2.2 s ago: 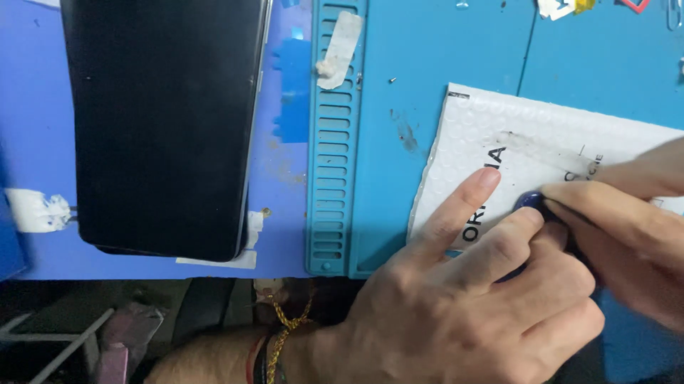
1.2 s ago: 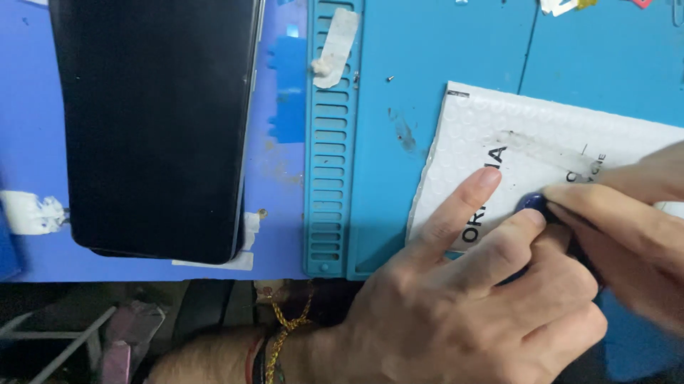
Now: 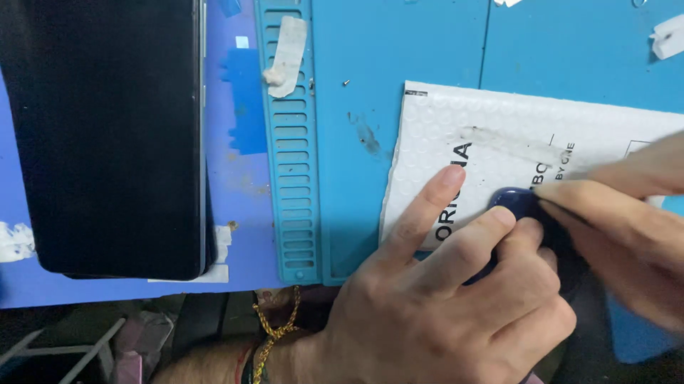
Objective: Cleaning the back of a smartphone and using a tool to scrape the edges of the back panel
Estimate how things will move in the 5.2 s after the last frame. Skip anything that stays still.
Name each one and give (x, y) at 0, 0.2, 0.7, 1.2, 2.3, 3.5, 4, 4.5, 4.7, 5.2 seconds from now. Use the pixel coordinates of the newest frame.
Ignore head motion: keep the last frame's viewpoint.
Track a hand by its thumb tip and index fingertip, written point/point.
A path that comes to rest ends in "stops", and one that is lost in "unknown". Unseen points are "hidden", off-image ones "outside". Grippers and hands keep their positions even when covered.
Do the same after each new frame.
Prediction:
dark blue Samsung smartphone: (518, 245) (520, 250) (566, 261) (565, 266) (549, 267) (554, 258) (572, 267) (591, 294) (590, 298) (588, 304)
thin black scraping tool: (566, 214) (538, 209) hidden hidden hidden hidden hidden hidden hidden hidden
left hand: (547, 289)/(539, 304) (555, 292)/(559, 284) (582, 287)/(570, 279) (576, 297)/(567, 280) (570, 285)/(561, 284) (576, 337)/(553, 294) (592, 315)/(572, 272) (584, 291)/(595, 284) (583, 285)/(596, 287) (590, 298)/(595, 295)
right hand: (581, 214)/(557, 187) (589, 226)/(574, 191) (589, 225)/(587, 197) (621, 237)/(605, 202) (582, 223)/(567, 194) (590, 221)/(578, 200) unknown

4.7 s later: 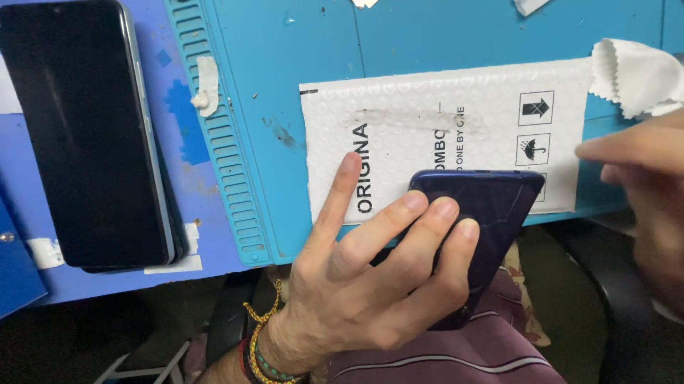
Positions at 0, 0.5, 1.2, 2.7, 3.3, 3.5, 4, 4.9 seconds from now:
dark blue Samsung smartphone: (468, 240) (460, 244) (442, 244) (420, 214) (430, 209) (425, 210) (422, 210) (435, 213)
left hand: (465, 230)/(469, 228) (463, 239)/(464, 235) (451, 244)/(454, 248) (416, 224)/(429, 228) (436, 208)/(427, 237) (428, 215)/(427, 233) (419, 225)/(428, 241) (438, 228)/(437, 240)
right hand: (609, 166)/(579, 153) (568, 175)/(547, 162) (471, 178)/(457, 155) (553, 183)/(543, 170) (584, 200)/(573, 179) (557, 198)/(545, 170) (547, 186)/(539, 174) (563, 178)/(553, 165)

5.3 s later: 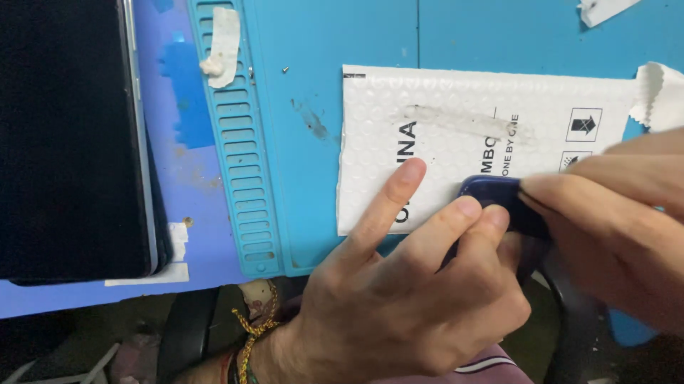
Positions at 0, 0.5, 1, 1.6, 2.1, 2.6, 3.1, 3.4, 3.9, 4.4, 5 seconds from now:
dark blue Samsung smartphone: (502, 233) (496, 234) (513, 239) (514, 236) (518, 242) (524, 247) (524, 244) (517, 255) (551, 276) (570, 234) (529, 185)
left hand: (521, 253)/(505, 259) (517, 253)/(502, 262) (522, 261)/(509, 261) (520, 244)/(509, 263) (527, 251)/(519, 258) (534, 255)/(529, 258) (535, 254)/(519, 267) (527, 265)/(510, 277) (513, 309)/(579, 285) (548, 173)/(550, 153) (683, 252)/(609, 146)
right hand: (552, 195)/(544, 180) (550, 206)/(547, 181) (572, 196)/(562, 199) (574, 195)/(571, 190) (639, 235)/(625, 204) (590, 216)/(594, 196) (637, 165)/(562, 128) (637, 188)/(602, 153) (572, 220)/(566, 208) (632, 203)/(648, 220) (654, 195)/(599, 192)

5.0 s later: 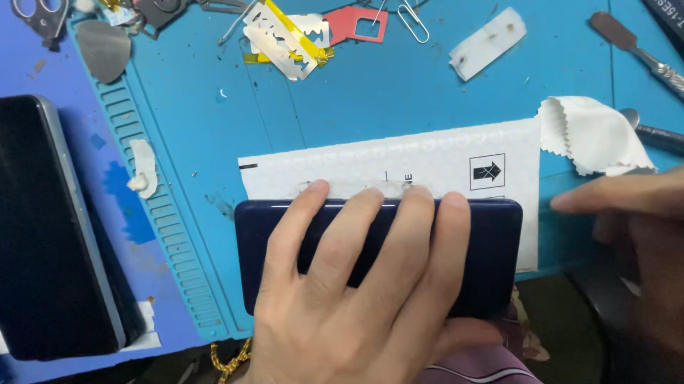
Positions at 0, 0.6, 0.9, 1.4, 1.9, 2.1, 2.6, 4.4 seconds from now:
dark blue Samsung smartphone: (378, 258) (368, 267) (366, 275) (372, 273) stops
thin black scraping tool: hidden (612, 224) (614, 235) (602, 222) (619, 227) (634, 235) hidden hidden
left hand: (519, 324)/(458, 211) (495, 297)/(487, 256) (491, 290)/(480, 254) (501, 274)/(477, 250) (499, 272)/(478, 251) (496, 269)/(480, 249) (497, 266)/(482, 245) (492, 268)/(480, 243)
right hand: (613, 218)/(564, 214) (577, 226)/(571, 218) (580, 239)/(576, 220) (577, 232)/(556, 205) (588, 235)/(574, 215) (601, 239)/(585, 216) (597, 229)/(582, 220) (597, 244)/(575, 223)

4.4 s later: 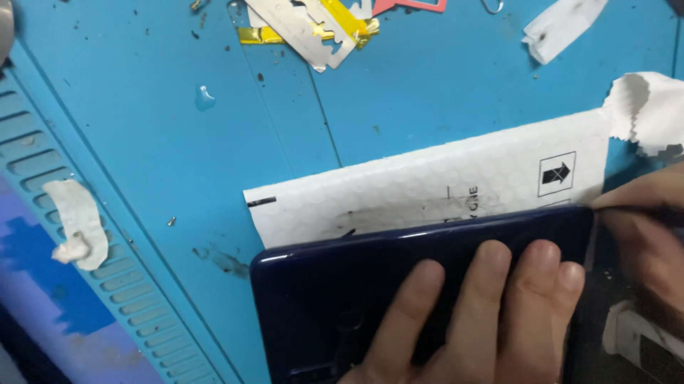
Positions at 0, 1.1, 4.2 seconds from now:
dark blue Samsung smartphone: (422, 304) outside (488, 381)
right hand: (627, 228)/(596, 206) (661, 212)/(661, 184) unknown

